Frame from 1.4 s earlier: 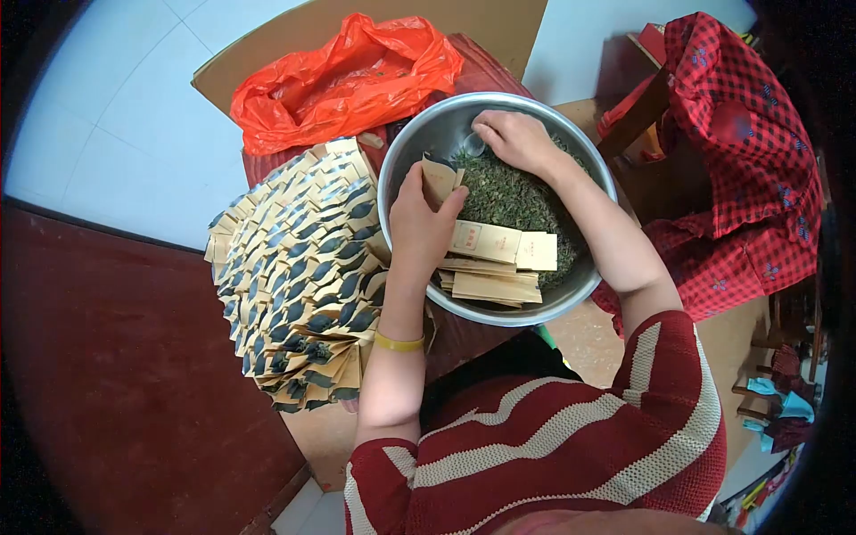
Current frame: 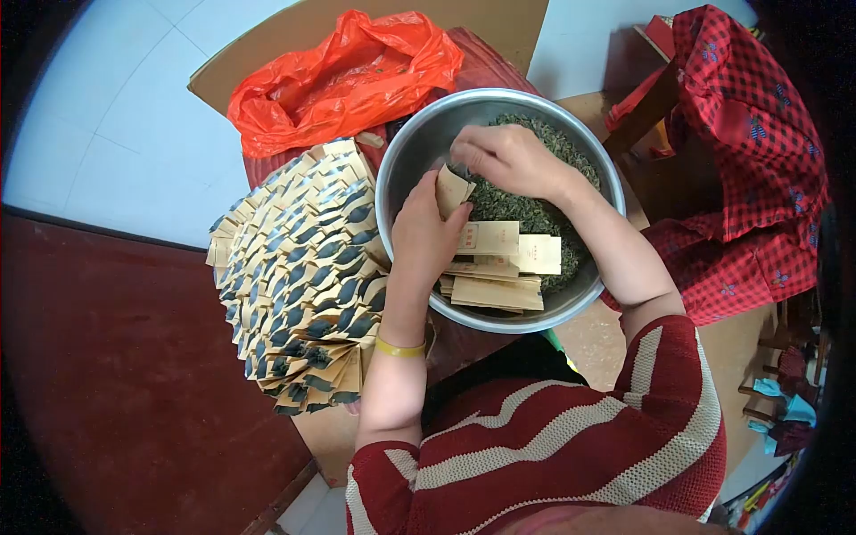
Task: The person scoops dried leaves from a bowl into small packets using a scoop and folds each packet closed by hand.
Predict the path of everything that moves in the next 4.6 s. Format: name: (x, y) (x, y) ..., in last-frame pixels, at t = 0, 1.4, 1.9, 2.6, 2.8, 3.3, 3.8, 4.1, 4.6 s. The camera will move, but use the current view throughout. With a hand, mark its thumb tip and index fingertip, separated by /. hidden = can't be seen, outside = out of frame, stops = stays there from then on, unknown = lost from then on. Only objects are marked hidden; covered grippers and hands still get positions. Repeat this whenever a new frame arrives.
clear plastic scoop: (459, 162) (458, 136) (451, 147) (448, 150) (447, 151) (445, 153) (470, 189) (463, 194) hidden
kraft paper packet: (452, 191) (441, 186) (441, 186) (433, 185) (433, 186) (439, 190) (440, 188) (444, 184) (458, 190)
left hand: (462, 203)/(438, 173) (459, 198)/(421, 167) (460, 200)/(419, 164) (454, 192)/(411, 160) (455, 191)/(413, 160) (458, 197)/(416, 163) (457, 199)/(415, 164) (460, 206)/(444, 172) (474, 209)/(468, 202)
right hand: (459, 154)/(461, 154) (486, 95)/(476, 111) (473, 132)/(472, 128) (449, 173)/(448, 176) (446, 170)/(448, 180) (472, 128)/(468, 127) (471, 177)/(456, 159) (467, 182)/(461, 167) (468, 212)/(461, 200)

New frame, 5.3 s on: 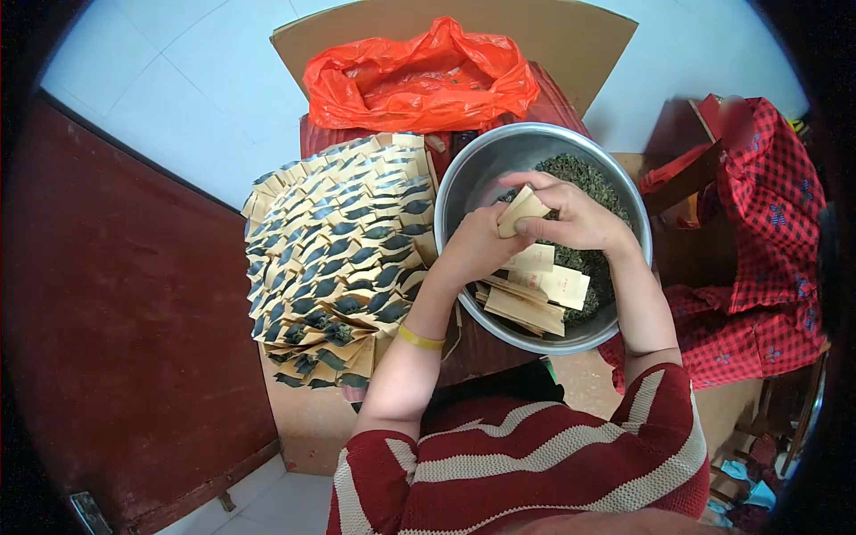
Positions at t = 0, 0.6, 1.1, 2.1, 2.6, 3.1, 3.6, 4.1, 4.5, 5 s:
clear plastic scoop: hidden hidden hidden (516, 212) (522, 197) (513, 198) (501, 186) (513, 180) stops
kraft paper packet: (520, 211) (463, 229) hidden hidden hidden hidden hidden hidden hidden hidden
kraft paper packet: (527, 257) hidden hidden (535, 246) (513, 236) (497, 202) (504, 209) stops
left hand: (531, 236)/(523, 227) (537, 253)/(526, 231) (518, 254)/(523, 236) (514, 235)/(508, 199) (516, 225)/(511, 215) (488, 204)/(496, 186) (498, 209)/(503, 197) (492, 206)/(496, 198) stops
right hand: (523, 231)/(511, 217) (502, 224)/(496, 205) (415, 297)/(400, 285) (531, 222)/(518, 211) (527, 177)/(526, 178) (535, 207)/(534, 199) (523, 193)/(521, 189) (536, 168)/(550, 167) (543, 157)/(548, 158) (549, 152)/(555, 155)

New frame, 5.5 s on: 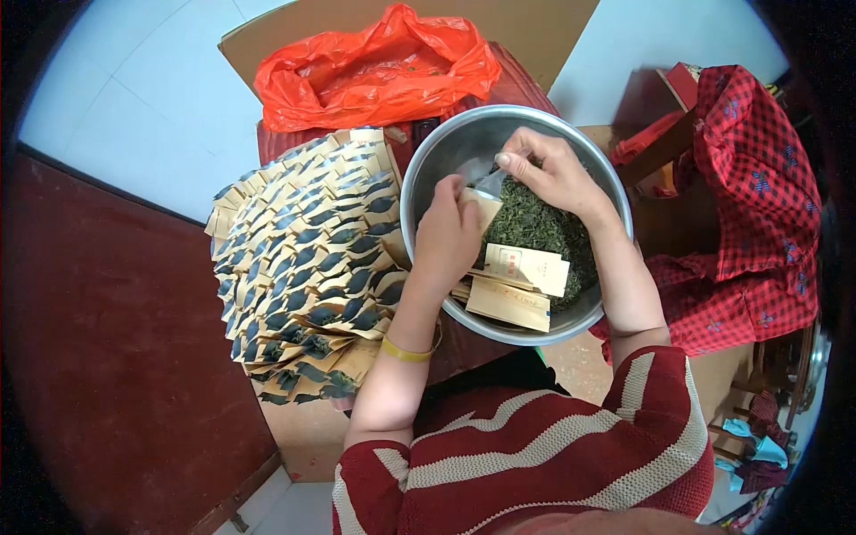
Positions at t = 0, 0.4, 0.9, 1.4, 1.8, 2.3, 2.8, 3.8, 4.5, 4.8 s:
clear plastic scoop: (488, 183) (496, 177) (499, 148) (501, 157) (502, 163) (494, 167) (494, 168) hidden (493, 160) (495, 161)
kraft paper packet: (480, 210) (485, 201) (476, 192) (460, 189) (465, 194) (476, 201) (477, 202) (466, 195) (472, 201) (472, 200)
left hand: (471, 202)/(457, 179) (491, 229)/(456, 174) (491, 216)/(462, 173) (483, 202)/(443, 163) (485, 208)/(449, 168) (492, 220)/(460, 178) stops
right hand: (500, 159)/(511, 162) (491, 161)/(502, 170) (535, 114)/(525, 125) (466, 206)/(465, 207) (514, 119)/(509, 143) (516, 142)/(515, 146) (524, 146)/(524, 150) (475, 212)/(468, 209) (540, 119)/(524, 133) (531, 137)/(525, 140)

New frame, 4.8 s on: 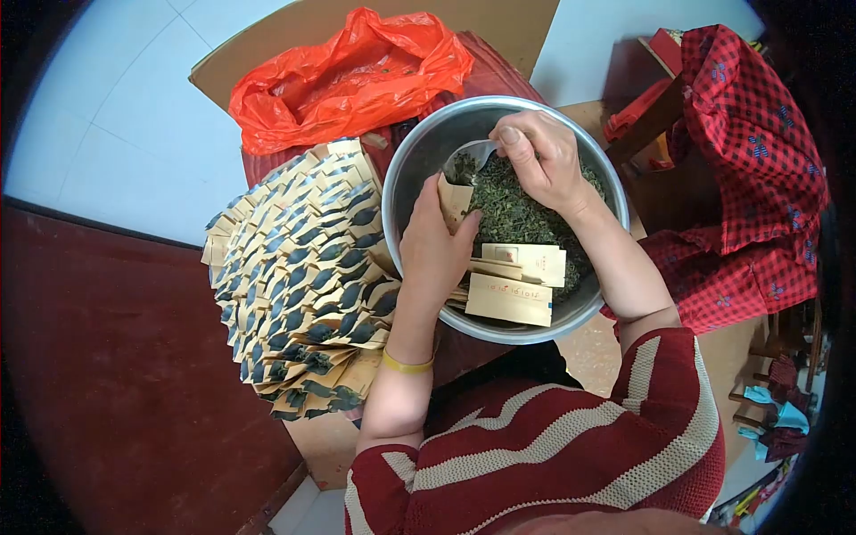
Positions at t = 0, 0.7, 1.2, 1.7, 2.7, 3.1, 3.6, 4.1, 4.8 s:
clear plastic scoop: (468, 160) (486, 194) (472, 162) (461, 165) (453, 172) hidden hidden hidden hidden
left hand: (477, 217)/(436, 175) (474, 215)/(434, 178) (472, 215)/(433, 177) (473, 214)/(434, 175) (472, 216)/(432, 178) (470, 214)/(432, 174) (469, 214)/(441, 175) (476, 214)/(455, 187) (483, 211)/(469, 197)
right hand: (502, 131)/(498, 133) (476, 161)/(486, 159) (484, 121)/(485, 137) (498, 133)/(497, 136) (481, 172)/(478, 162) (469, 198)/(465, 182) (472, 217)/(469, 200) (476, 218)/(466, 204) (480, 208)/(474, 199)

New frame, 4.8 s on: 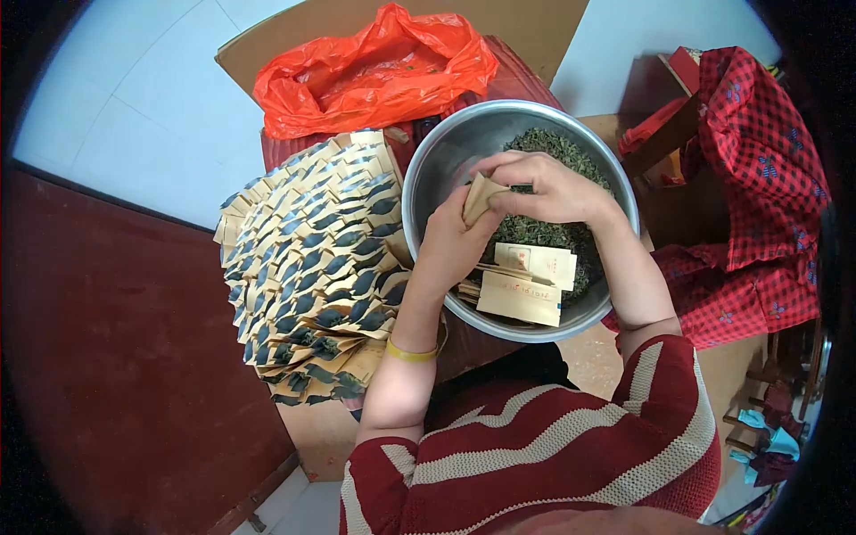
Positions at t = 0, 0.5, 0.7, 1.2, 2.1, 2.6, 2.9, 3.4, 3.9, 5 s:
kraft paper packet: (481, 198) (487, 193) (492, 199) (484, 202) (485, 210) (472, 211) (473, 214) (430, 238) hidden hidden
kraft paper packet: (532, 261) (532, 261) (532, 261) (532, 261) (532, 261) (532, 261) (532, 261) hidden hidden (513, 217)
left hand: (501, 209)/(488, 195) (481, 190)/(497, 205) (481, 190)/(499, 208) (495, 193)/(501, 209) (477, 188)/(482, 200) (472, 187)/(476, 193) (473, 191)/(476, 195) (515, 225)/(510, 216) (498, 234)/(489, 211) (503, 228)/(483, 177)
right hand: (499, 205)/(494, 196) (497, 211)/(482, 199) (500, 224)/(481, 211) (503, 221)/(486, 201) (498, 188)/(505, 184) (489, 192)/(496, 186) (488, 193)/(497, 189) (465, 215)/(468, 211) (401, 282)/(395, 270) (493, 181)/(483, 184)

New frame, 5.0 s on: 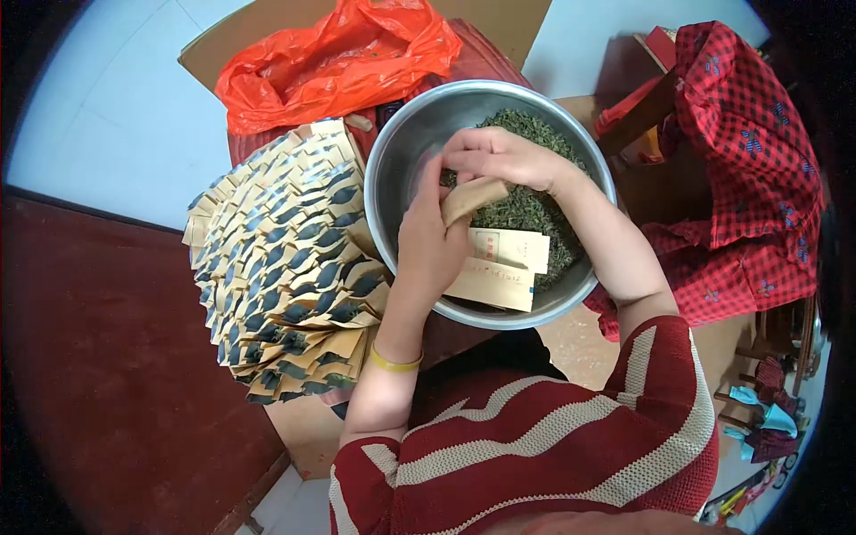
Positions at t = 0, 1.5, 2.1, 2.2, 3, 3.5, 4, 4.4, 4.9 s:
clear plastic scoop: hidden hidden hidden hidden hidden (462, 160) (438, 153) (455, 163) (460, 153)
kraft paper packet: (472, 198) (442, 191) (440, 175) (441, 175) (443, 187) (425, 179) stops
left hand: (468, 211)/(444, 158) (456, 189)/(454, 184) (435, 179)/(450, 188) (435, 178)/(450, 185) (447, 185)/(442, 178) (428, 176)/(433, 171) (416, 175)/(426, 170) stops
right hand: (454, 163)/(445, 167) (477, 159)/(456, 155) (475, 160)/(460, 155) (475, 162)/(463, 158) (472, 184)/(451, 185) (485, 165)/(487, 158) (460, 169)/(455, 164) (469, 151)/(464, 149) (432, 172)/(435, 187)

